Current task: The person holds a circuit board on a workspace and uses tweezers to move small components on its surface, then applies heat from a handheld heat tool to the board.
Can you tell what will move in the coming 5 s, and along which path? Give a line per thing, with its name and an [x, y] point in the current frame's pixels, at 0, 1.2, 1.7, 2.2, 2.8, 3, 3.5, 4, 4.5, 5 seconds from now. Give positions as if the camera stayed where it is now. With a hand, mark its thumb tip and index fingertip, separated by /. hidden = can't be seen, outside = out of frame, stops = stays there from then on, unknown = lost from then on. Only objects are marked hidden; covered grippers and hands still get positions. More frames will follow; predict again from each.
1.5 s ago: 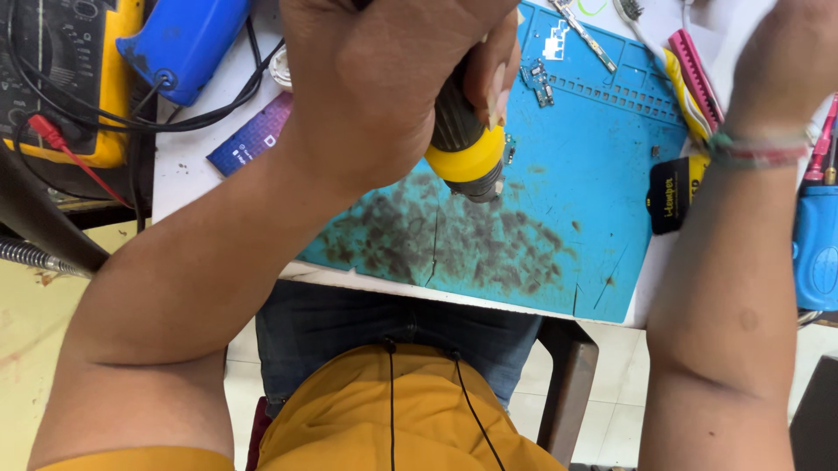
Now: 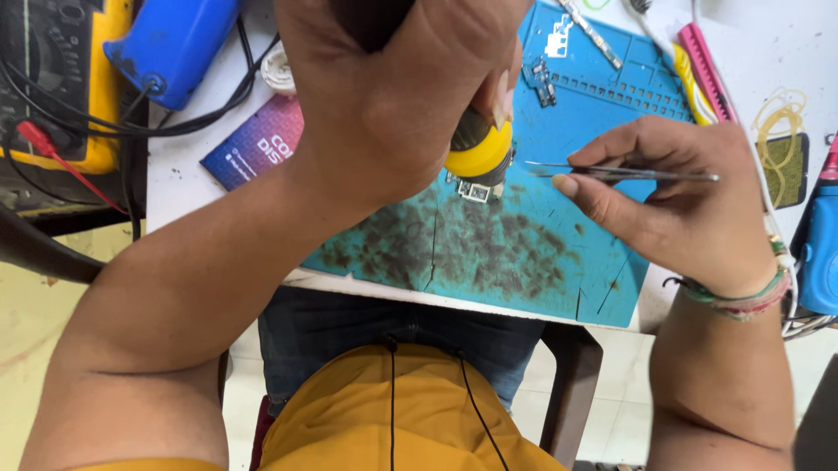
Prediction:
black and yellow hot air gun: [475, 141] [484, 139] [486, 140] [488, 142] stops
metal tweezers: [623, 173] [607, 174] [600, 194] [593, 197] stops
left hand: outside/[497, 70] outside/[508, 70] outside/[513, 72] [528, 10]/[534, 53] [533, 15]/[535, 55] [536, 11]/[533, 59] [523, 19]/[516, 81] [521, 18]/[505, 91] [524, 33]/[513, 82] [522, 32]/[511, 81]
right hand: [571, 189]/[585, 166] [568, 179]/[576, 169] [558, 192]/[569, 183] stops

